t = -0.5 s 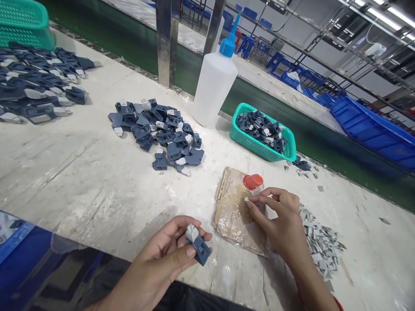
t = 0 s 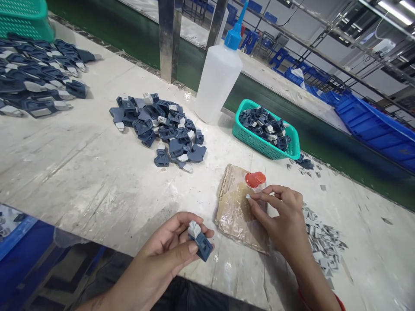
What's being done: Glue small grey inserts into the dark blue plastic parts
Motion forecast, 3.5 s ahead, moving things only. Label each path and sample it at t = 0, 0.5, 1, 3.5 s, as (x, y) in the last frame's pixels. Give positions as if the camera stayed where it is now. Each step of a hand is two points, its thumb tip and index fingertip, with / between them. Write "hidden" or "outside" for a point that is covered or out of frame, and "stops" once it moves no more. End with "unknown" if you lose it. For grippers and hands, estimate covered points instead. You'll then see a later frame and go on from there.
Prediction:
dark blue plastic part with pale tip: (201, 242) (203, 243) (206, 246) (204, 250)
small grey insert: (248, 197) (267, 199) (254, 207) (215, 252)
left hand: (203, 235)/(201, 224) (201, 233)/(202, 219) (205, 243)/(206, 235) (203, 250)/(207, 245)
right hand: (252, 200)/(252, 198) (267, 206)/(269, 201) (261, 218)/(263, 211) (221, 260)/(220, 261)

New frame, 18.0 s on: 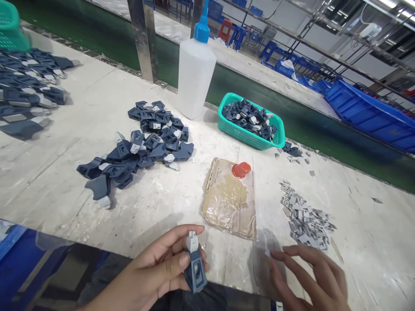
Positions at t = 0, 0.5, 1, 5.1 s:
small grey insert: (268, 253) (236, 189) (233, 188) hidden
right hand: (275, 269)/(273, 261) (239, 189)/(240, 191) (237, 187)/(237, 189) (271, 276)/(270, 262)

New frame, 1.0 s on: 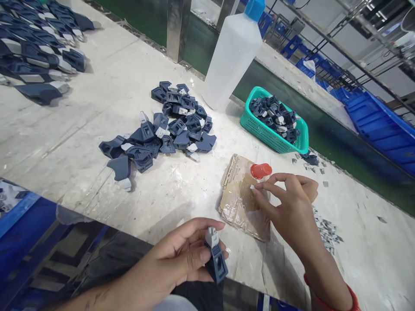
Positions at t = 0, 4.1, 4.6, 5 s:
right hand: (257, 187)/(256, 188) (280, 276)/(282, 264) (282, 271)/(281, 260) (276, 272)/(275, 266)

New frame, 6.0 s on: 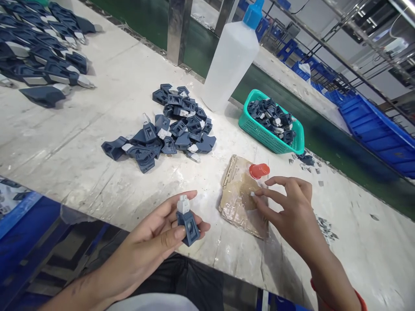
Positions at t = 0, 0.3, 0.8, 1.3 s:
dark blue plastic part with pale tip: (187, 221) (186, 223) (205, 228) (207, 234)
small grey insert: (252, 194) (252, 194) (257, 193) (239, 234)
left hand: (187, 221)/(192, 194) (187, 220)/(190, 192) (204, 223)/(214, 218) (206, 232)/(215, 229)
right hand: (259, 196)/(257, 196) (257, 196)/(256, 195) (265, 198)/(264, 197) (247, 238)/(248, 232)

